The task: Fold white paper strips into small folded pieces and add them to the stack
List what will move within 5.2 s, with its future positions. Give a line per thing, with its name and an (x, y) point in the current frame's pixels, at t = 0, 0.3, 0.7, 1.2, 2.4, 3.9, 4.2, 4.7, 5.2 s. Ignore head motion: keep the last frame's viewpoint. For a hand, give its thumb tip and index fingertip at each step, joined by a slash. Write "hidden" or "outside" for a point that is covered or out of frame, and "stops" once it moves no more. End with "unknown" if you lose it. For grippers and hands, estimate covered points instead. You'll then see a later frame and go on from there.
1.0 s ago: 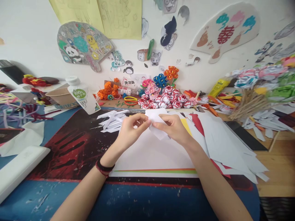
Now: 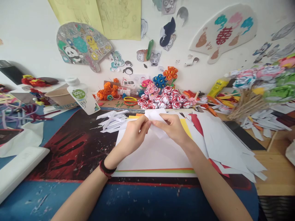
white folded paper piece: (157, 125) (157, 127) (151, 109) (152, 110) (154, 108) (156, 113) (157, 113) stops
left hand: (151, 122)/(148, 130) (151, 122)/(149, 125) (147, 117)/(145, 119) (151, 121)/(149, 126) (149, 118)/(146, 112) (148, 118)/(149, 123) (149, 118)/(149, 126) (151, 120)/(149, 127) (153, 121)/(151, 128)
right hand: (154, 121)/(158, 128) (152, 125)/(159, 130) (154, 119)/(153, 112) (155, 117)/(154, 121) (153, 122)/(150, 119) (152, 125)/(151, 124) (153, 123)/(153, 125) stops

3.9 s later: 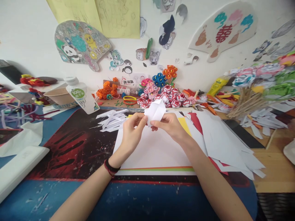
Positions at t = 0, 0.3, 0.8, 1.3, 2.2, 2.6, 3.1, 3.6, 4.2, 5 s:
white folded paper piece: (155, 112) (156, 111) (156, 110) (157, 109) (156, 111) (154, 115) (153, 117) (152, 117) (150, 131) (151, 135)
left hand: (147, 117)/(148, 122) (148, 117)/(148, 125) (150, 119)/(148, 126) (152, 120)/(150, 127) (147, 117)/(147, 126) (148, 120)/(143, 126) (147, 120)/(144, 126) (146, 120)/(142, 126) (145, 133)/(138, 137) (144, 132)/(144, 132)
right hand: (151, 123)/(150, 123) (152, 122)/(152, 124) (154, 123)/(152, 123) (154, 122)/(153, 123) (152, 123)/(153, 125) (157, 117)/(154, 120) (162, 110)/(161, 117) (157, 118)/(157, 113) (159, 133)/(158, 129) (158, 135)/(157, 133)

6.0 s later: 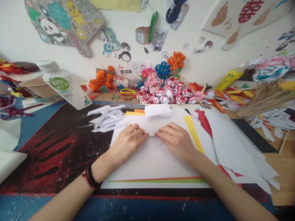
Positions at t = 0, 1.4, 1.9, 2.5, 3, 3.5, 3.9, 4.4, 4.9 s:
right hand: (162, 135)/(155, 135) (165, 138)/(156, 137) (163, 137)/(155, 137) (159, 136)/(157, 138) (161, 135)/(159, 137) (160, 135)/(155, 136) (160, 137)/(157, 139) stops

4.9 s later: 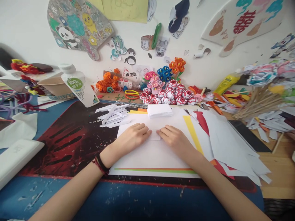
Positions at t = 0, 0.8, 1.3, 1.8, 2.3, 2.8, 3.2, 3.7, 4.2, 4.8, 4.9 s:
white folded paper piece: (154, 136) (153, 133) (156, 140) (156, 139) (161, 121) (155, 132) (155, 133) (156, 135) stops
left hand: (148, 135)/(149, 133) (148, 131)/(147, 131) (153, 133)/(151, 135) (152, 129)/(149, 132) (155, 127)/(152, 128) (148, 132)/(147, 134) (149, 132)/(150, 131) (150, 133)/(152, 130) (150, 133)/(152, 134) (153, 135)/(154, 130) (153, 136)/(155, 132)
right hand: (162, 134)/(159, 136) (160, 133)/(157, 130) (160, 135)/(161, 138) (159, 136)/(158, 137) (161, 128)/(159, 129) (161, 133)/(163, 133) (161, 134)/(162, 134) (161, 134)/(162, 133) (163, 133)/(160, 133) (162, 135)/(159, 135) (162, 135)/(159, 135)

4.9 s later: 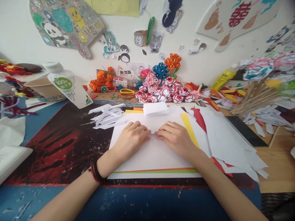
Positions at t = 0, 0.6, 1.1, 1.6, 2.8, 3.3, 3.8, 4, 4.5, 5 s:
left hand: (150, 137)/(151, 132) (149, 138)/(149, 137) (148, 138)/(149, 137) (148, 136)/(146, 137) (151, 136)/(147, 140) (146, 139)/(144, 143) (143, 137)/(140, 141) (147, 135)/(144, 136) (149, 136)/(149, 137) (152, 137)/(153, 141)
right hand: (159, 135)/(156, 135) (159, 135)/(156, 136) (160, 135)/(157, 137) (163, 136)/(159, 133) (161, 135)/(161, 140) (163, 136)/(158, 139) (161, 136)/(160, 138) (162, 134)/(160, 136) (164, 134)/(164, 139) (156, 138)/(159, 142)

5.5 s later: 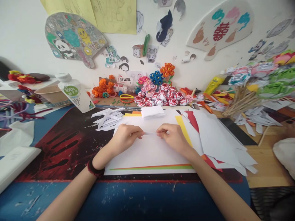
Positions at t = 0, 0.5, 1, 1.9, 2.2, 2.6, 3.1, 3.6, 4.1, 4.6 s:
white folded paper piece: (150, 133) (117, 113) hidden hidden hidden hidden hidden hidden hidden hidden
white paper strip: hidden hidden (150, 111) (155, 106) (154, 108) (150, 119) (151, 122) (145, 124) stops
left hand: (142, 132)/(144, 137) (116, 112)/(116, 112) (111, 112)/(112, 108) (133, 121)/(136, 122) (152, 115)/(151, 108) (150, 117)/(152, 116) (150, 118)/(151, 119) (146, 115)/(147, 116) stops
right hand: (160, 133)/(158, 134) (164, 123)/(159, 121) (154, 115)/(150, 111) (160, 106)/(158, 109) (156, 108)/(156, 110) (151, 117)/(153, 116) (153, 116)/(154, 117) (151, 118)/(150, 116) stops

